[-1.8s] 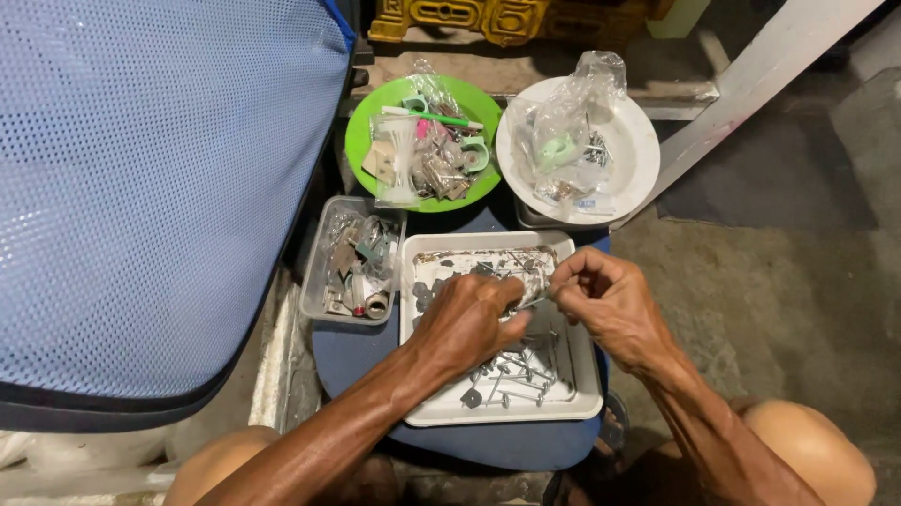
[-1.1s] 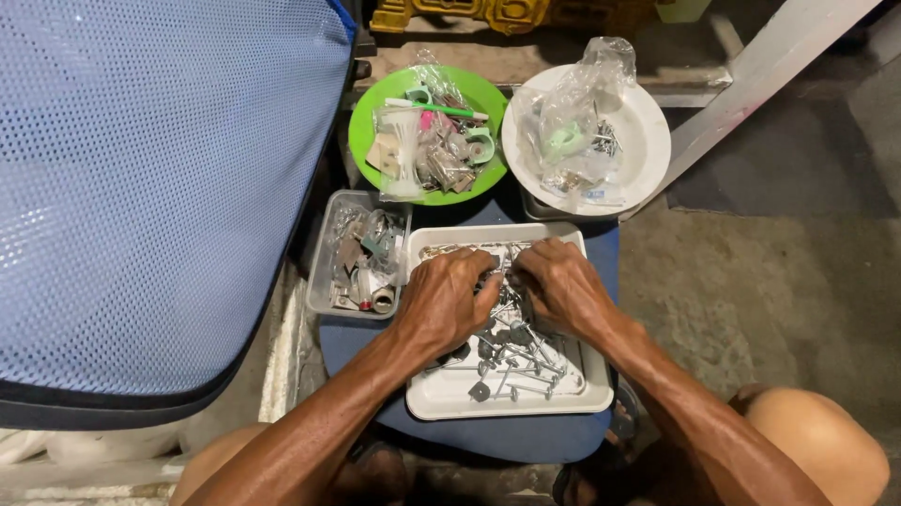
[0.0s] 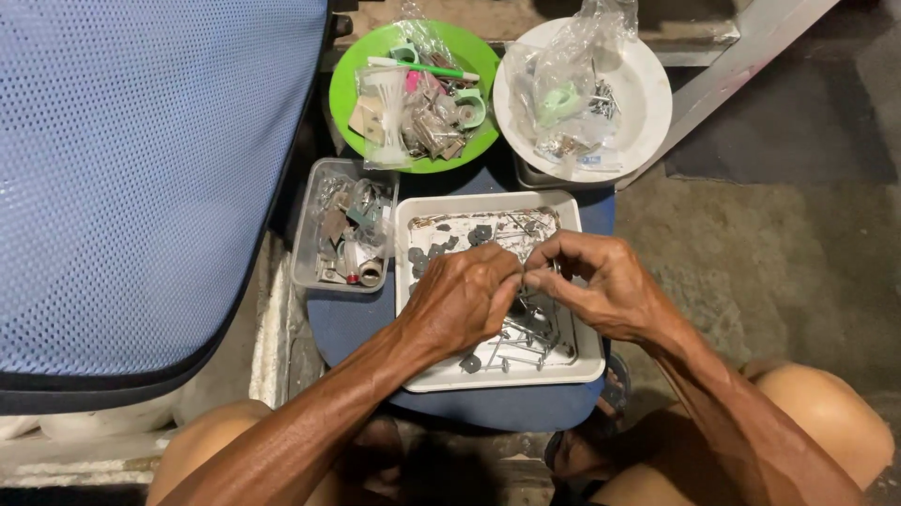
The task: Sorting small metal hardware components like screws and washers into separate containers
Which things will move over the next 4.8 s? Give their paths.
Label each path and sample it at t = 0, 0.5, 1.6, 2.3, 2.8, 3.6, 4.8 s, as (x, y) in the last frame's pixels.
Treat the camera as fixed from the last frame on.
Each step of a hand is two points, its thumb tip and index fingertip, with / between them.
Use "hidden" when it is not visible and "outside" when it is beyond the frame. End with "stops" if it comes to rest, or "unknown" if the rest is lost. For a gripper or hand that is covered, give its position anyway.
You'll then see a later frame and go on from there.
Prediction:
left hand: (511, 280)/(514, 282) (503, 274)/(491, 271) (498, 285)/(504, 294) (497, 261)/(494, 263) (491, 252)/(487, 249) (494, 260)/(498, 265) (497, 272)/(481, 262)
right hand: (531, 273)/(529, 268) (547, 275)/(552, 267) (533, 290)/(533, 283) (537, 274)/(547, 267) (526, 302)/(527, 295) (539, 266)/(534, 246) (550, 259)/(555, 258)

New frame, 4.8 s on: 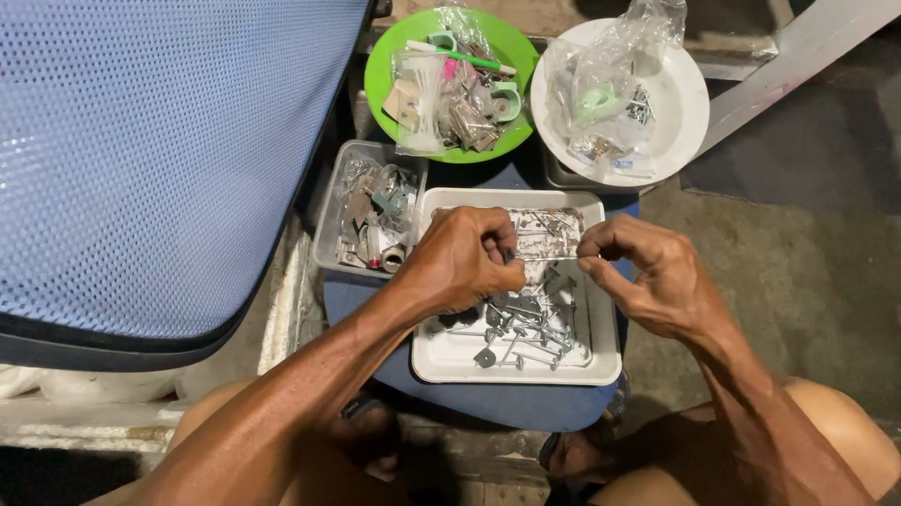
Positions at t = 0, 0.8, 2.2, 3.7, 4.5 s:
silver roofing nail: hidden hidden (581, 262) (532, 242) (537, 250)
left hand: (526, 269)/(510, 258) (499, 249)/(497, 242) (572, 261)/(558, 252) (515, 243)/(517, 238) (528, 252)/(539, 249)
right hand: (582, 260)/(587, 260) (514, 264)/(516, 247) (575, 263)/(587, 259) (545, 245)/(537, 236) (541, 260)/(544, 243)

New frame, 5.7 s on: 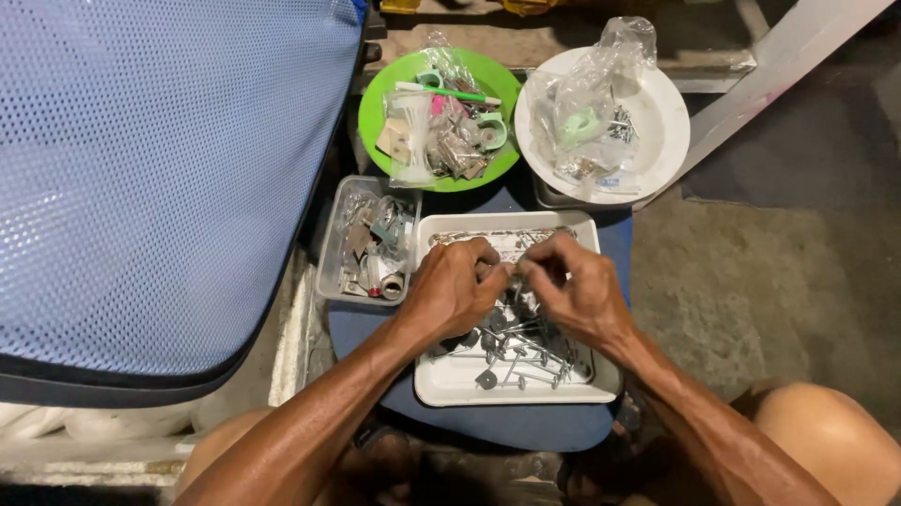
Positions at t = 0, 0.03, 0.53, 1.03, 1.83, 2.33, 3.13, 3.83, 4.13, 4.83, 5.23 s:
silver roofing nail: (514, 268) (524, 260) (552, 247) hidden hidden hidden hidden hidden hidden hidden hidden
left hand: (505, 273)/(501, 272) (510, 272)/(506, 271) (531, 283)/(533, 284) (515, 283)/(527, 286) (527, 276)/(533, 276) (539, 276)/(527, 272) (496, 300)/(500, 306) (492, 293)/(489, 301) (494, 303)/(493, 300) (505, 281)/(510, 278) (519, 267)/(525, 264)
right hand: (524, 270)/(531, 263) (529, 261)/(539, 255) (556, 252)/(562, 234) (563, 275)/(556, 264) (559, 281)/(556, 270) (543, 273)/(547, 269) (537, 308)/(535, 312) (553, 281)/(549, 280) (555, 280)/(545, 265) (577, 300)/(564, 285) (561, 284)/(557, 281)

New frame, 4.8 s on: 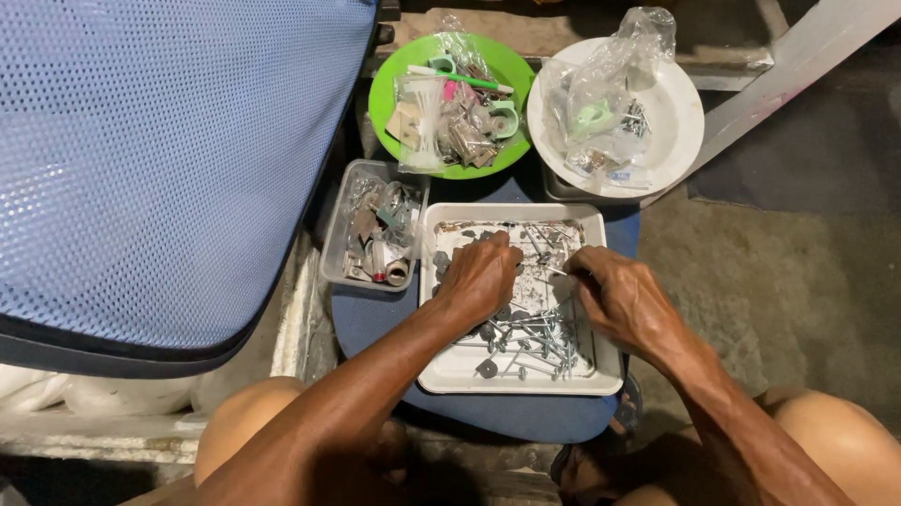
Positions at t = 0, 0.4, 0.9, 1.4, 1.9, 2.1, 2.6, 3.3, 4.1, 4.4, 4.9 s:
silver roofing nail: (559, 271) (555, 264) (546, 267) (548, 260) (558, 250) hidden hidden hidden hidden hidden hidden
black rubber washer: (515, 261) (533, 253) (536, 263) (540, 258) hidden hidden hidden hidden hidden hidden hidden
silver roofing nail: hidden hidden hidden hidden hidden hidden hidden (568, 267) (552, 267) (553, 275) (543, 285)
left hand: (508, 273)/(513, 270) (524, 258)/(529, 255) (528, 278)/(536, 280) (531, 268)/(539, 261) (509, 277)/(506, 283) (477, 286)/(481, 290) (494, 270)/(496, 269) (512, 254)/(517, 254) (531, 262)/(529, 241) (489, 295)/(493, 288) (500, 276)/(505, 279)
right hand: (580, 293)/(568, 278) (565, 276)/(562, 272) (558, 280)/(548, 276) (547, 271)/(542, 238) (572, 256)/(572, 230) (572, 283)/(563, 282) (592, 336)/(571, 308) (575, 280)/(579, 275) (567, 285)/(560, 278) (569, 286)/(566, 276) (555, 299)/(546, 290)

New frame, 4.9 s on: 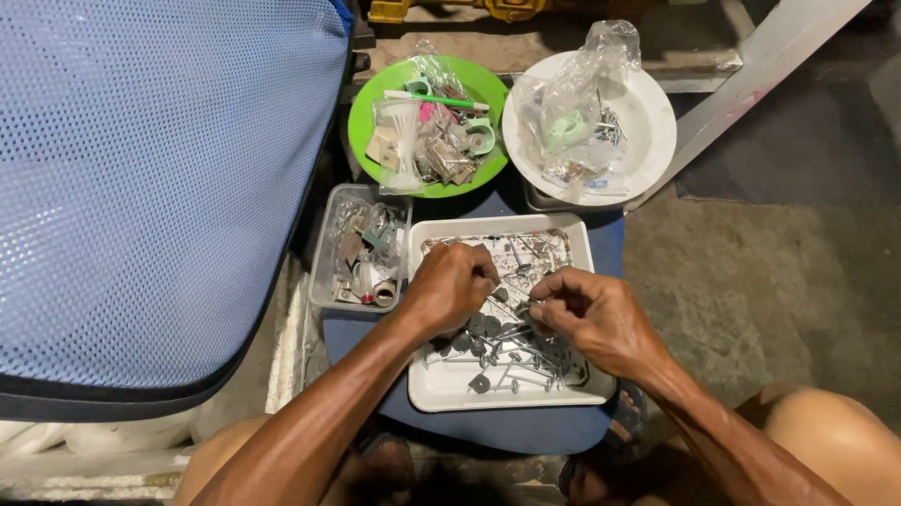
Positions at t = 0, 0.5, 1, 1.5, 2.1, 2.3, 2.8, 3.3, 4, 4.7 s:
silver roofing nail: (527, 298) (522, 292) (527, 282) (524, 284) (524, 286) (525, 284) (525, 281) (524, 277) hidden hidden
black rubber washer: hidden hidden (501, 273) (508, 274) (512, 273) (512, 274) (513, 273) (520, 277) hidden hidden
left hand: (487, 290)/(491, 293) (483, 331)/(484, 329) (492, 274)/(489, 277) (496, 278)/(498, 280) (500, 276)/(505, 273) (501, 277)/(507, 276) (506, 277)/(508, 278) (520, 282)/(526, 278) (466, 317)/(464, 319) (481, 286)/(486, 288)
right hand: (539, 310)/(530, 302) (542, 309)/(536, 299) (544, 294)/(535, 283) (541, 296)/(531, 287) (537, 300)/(529, 294) (542, 294)/(535, 289) (538, 292)/(532, 285) (529, 284)/(531, 274) (529, 325)/(522, 315) (533, 306)/(528, 305)

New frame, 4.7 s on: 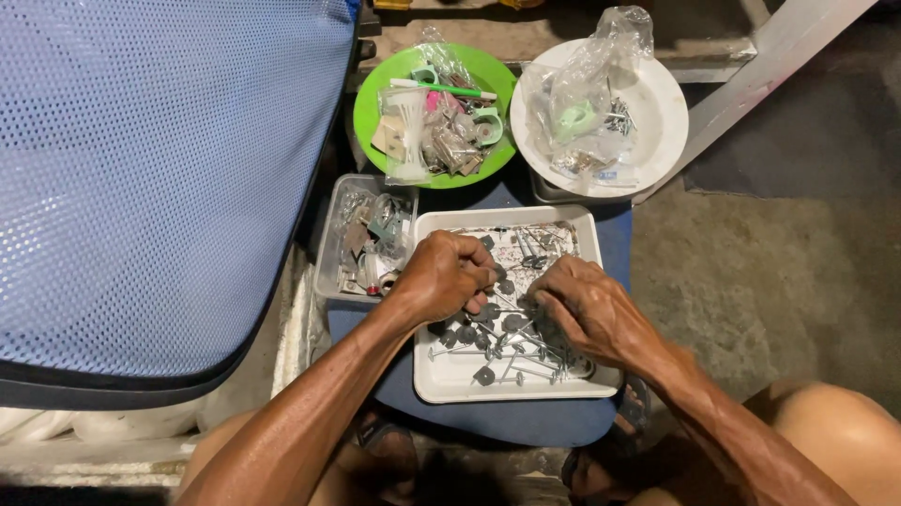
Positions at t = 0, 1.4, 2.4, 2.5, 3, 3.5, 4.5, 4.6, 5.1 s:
black rubber washer: (498, 273) (516, 265) hidden hidden hidden hidden hidden hidden hidden
silver roofing nail: hidden hidden hidden hidden (545, 302) (534, 274) hidden hidden hidden
left hand: (489, 277)/(494, 279) (507, 268)/(513, 266) (483, 240)/(483, 241) (516, 258)/(519, 257) (486, 267)/(490, 265) (511, 272)/(516, 269) (479, 302)/(477, 305) (479, 320)/(473, 313) (485, 298)/(488, 306)
right hand: (541, 298)/(536, 296) (544, 298)/(527, 301) (564, 315)/(568, 323) (568, 311)/(567, 307) (594, 358)/(576, 329) (557, 293)/(544, 293) (563, 273)/(562, 258) (561, 287)/(551, 283) (570, 332)/(565, 343)

